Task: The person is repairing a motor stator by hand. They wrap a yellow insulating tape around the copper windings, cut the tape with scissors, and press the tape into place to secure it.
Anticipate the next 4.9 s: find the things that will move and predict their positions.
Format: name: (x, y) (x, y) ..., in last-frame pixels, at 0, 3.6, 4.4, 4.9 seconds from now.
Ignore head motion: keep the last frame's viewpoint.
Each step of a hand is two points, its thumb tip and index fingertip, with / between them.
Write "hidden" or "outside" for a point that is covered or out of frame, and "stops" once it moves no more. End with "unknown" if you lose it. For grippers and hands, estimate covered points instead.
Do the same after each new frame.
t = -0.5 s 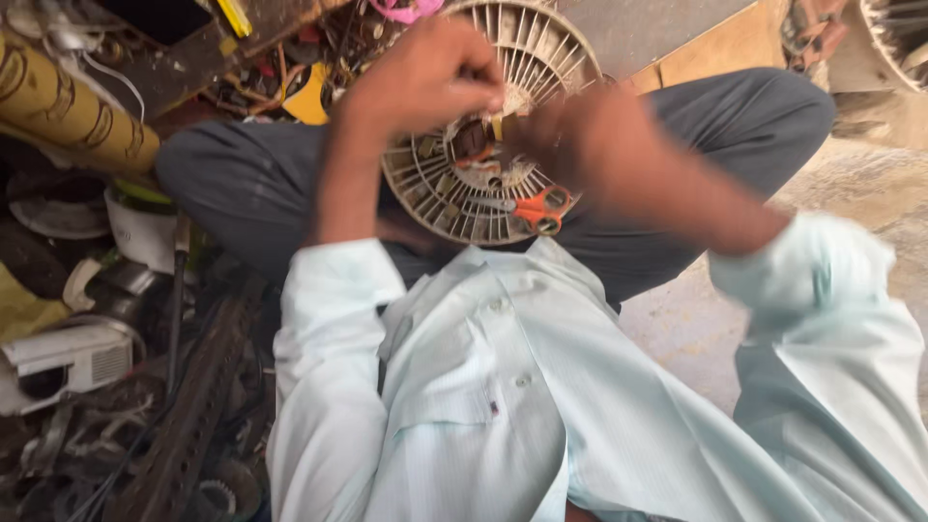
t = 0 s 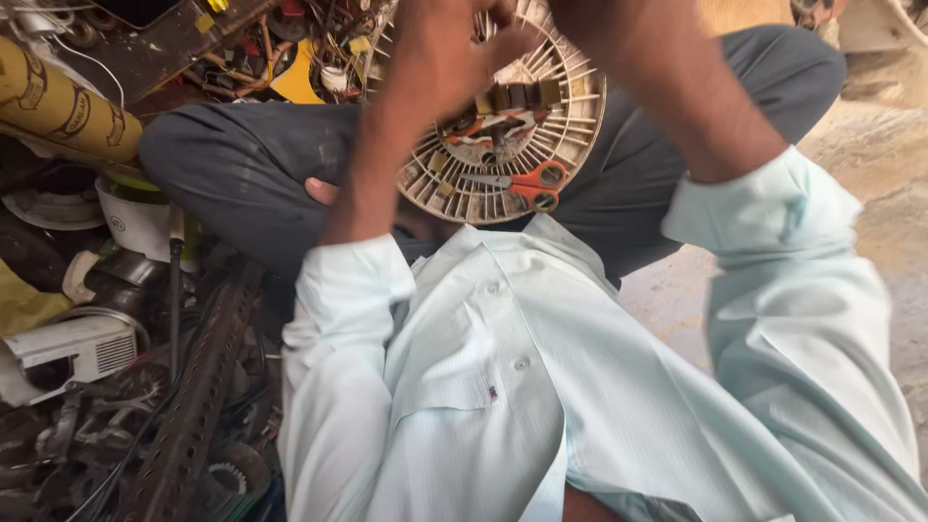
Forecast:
left hand: (514, 50)/(504, 35) (513, 60)/(512, 47) (512, 73)/(497, 68) (514, 153)/(513, 149)

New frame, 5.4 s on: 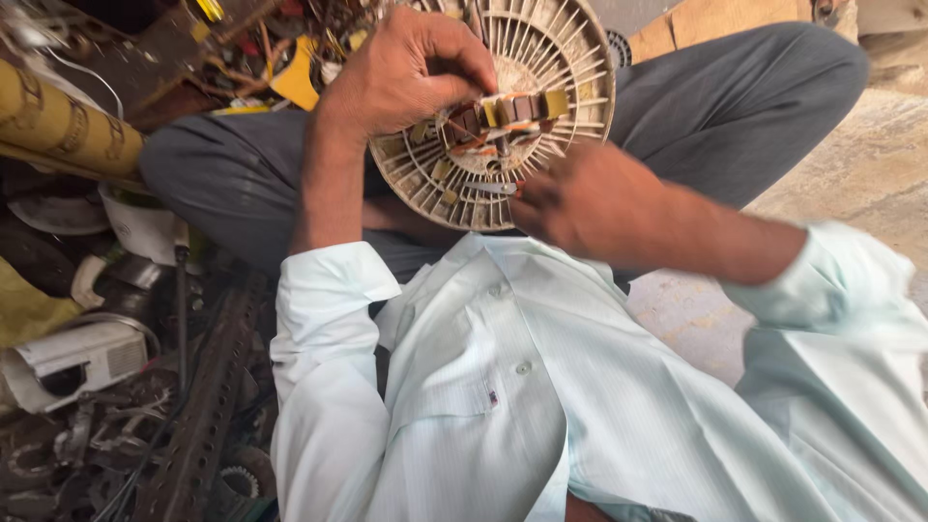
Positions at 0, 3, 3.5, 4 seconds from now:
motor stator with copper windings: (506, 117) (494, 114) (487, 106) (481, 118)
left hand: (483, 74)/(491, 62) (498, 113)/(491, 96) (472, 69)/(476, 55) (476, 37)/(466, 27)
right hand: (547, 220)/(534, 205) (545, 159)/(555, 153) (540, 155)/(536, 137) (518, 120)/(517, 96)

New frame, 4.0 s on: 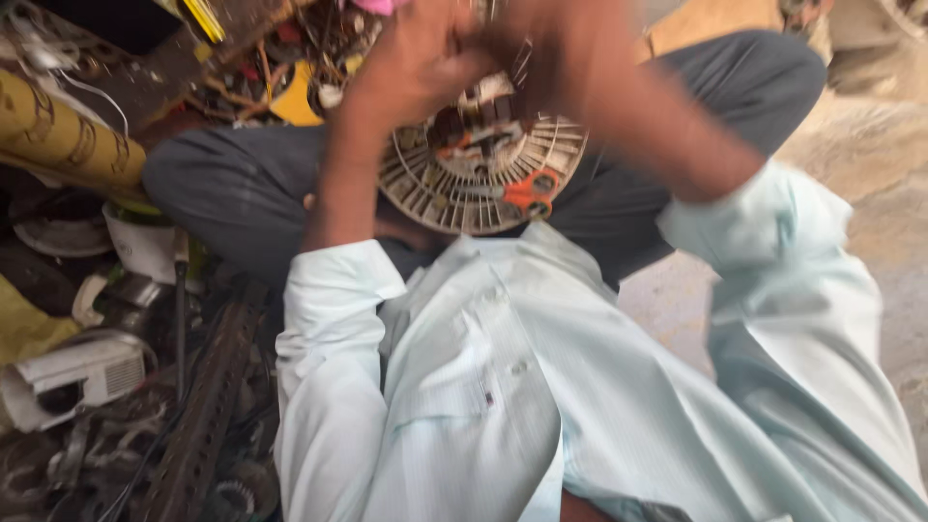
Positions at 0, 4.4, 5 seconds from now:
motor stator with copper windings: (483, 120) (499, 111) (496, 97)
left hand: (479, 42)/(470, 32) (473, 93)/(467, 75) (484, 99)/(481, 88)
right hand: (517, 124)/(517, 101) (543, 153)/(546, 143) (576, 156)/(571, 145)

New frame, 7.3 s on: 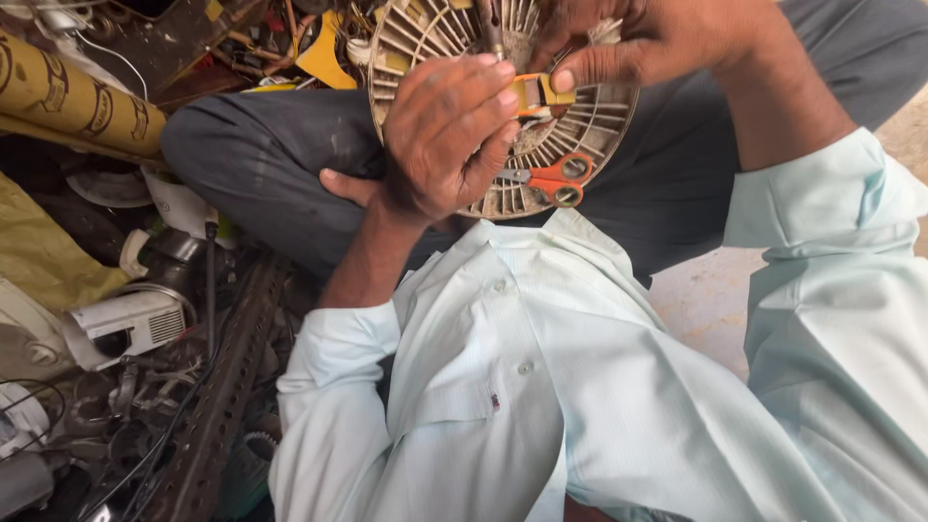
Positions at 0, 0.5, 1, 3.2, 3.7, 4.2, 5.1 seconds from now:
motor stator with copper windings: (528, 96) (514, 106) (504, 100) (542, 74) (517, 100) (525, 99) (497, 132)
left hand: (513, 124)/(513, 99) (493, 62)/(496, 44) outside (522, 102)/(521, 68) (512, 52)/(512, 29) (535, 20)/(524, 8) (487, 180)/(503, 162)
right hand: (557, 90)/(538, 70) (568, 149)/(566, 140) (534, 82)/(545, 64) (597, 127)/(601, 117) (568, 145)/(555, 137) unknown

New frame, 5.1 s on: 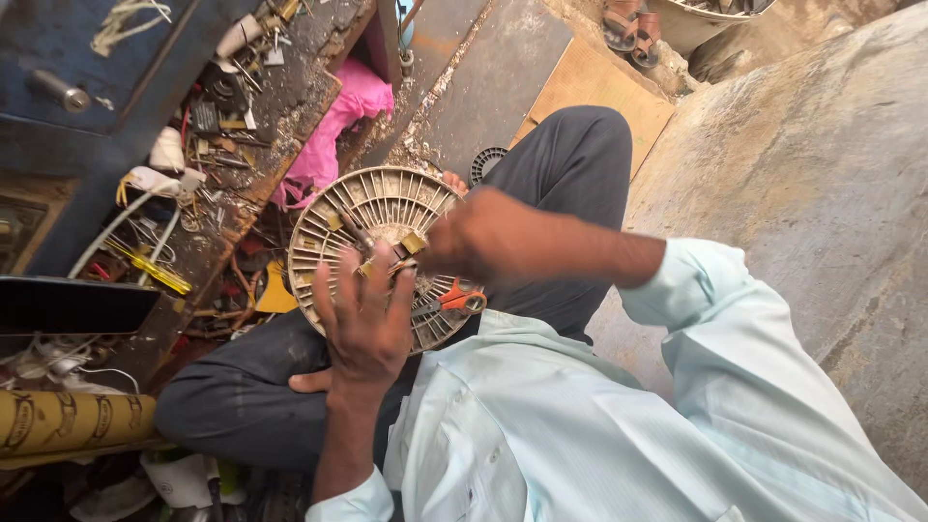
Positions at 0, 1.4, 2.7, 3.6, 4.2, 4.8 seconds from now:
motor stator with copper windings: (393, 258) (402, 258) (408, 244) (411, 245) (411, 249) (406, 238)
left hand: (402, 294)/(407, 276) (341, 300)/(308, 274) (411, 244)/(406, 237) (402, 260)/(395, 249) (405, 263)/(395, 250) (400, 280)/(386, 268)
right hand: (443, 284)/(440, 278) (425, 237)/(418, 231) (426, 241)/(419, 225) (420, 239)/(387, 231) (424, 240)/(411, 234) (504, 257)/(495, 223)

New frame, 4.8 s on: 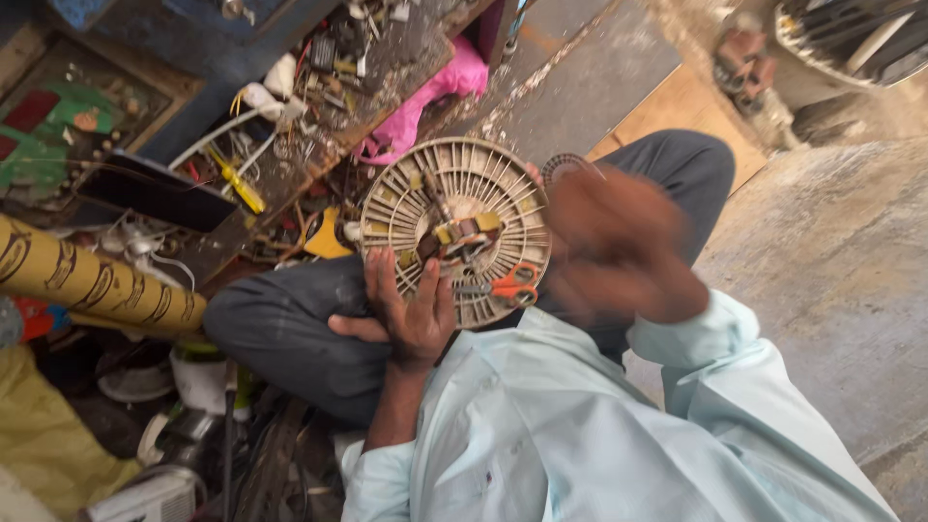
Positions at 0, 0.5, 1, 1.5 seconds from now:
left hand: (446, 277)/(437, 262) (452, 264)/(439, 267) (447, 256)/(435, 264) (443, 258)/(422, 258)
right hand: (565, 271)/(563, 236) (766, 489)/(783, 473) (697, 354)/(676, 376) (480, 219)/(463, 217)

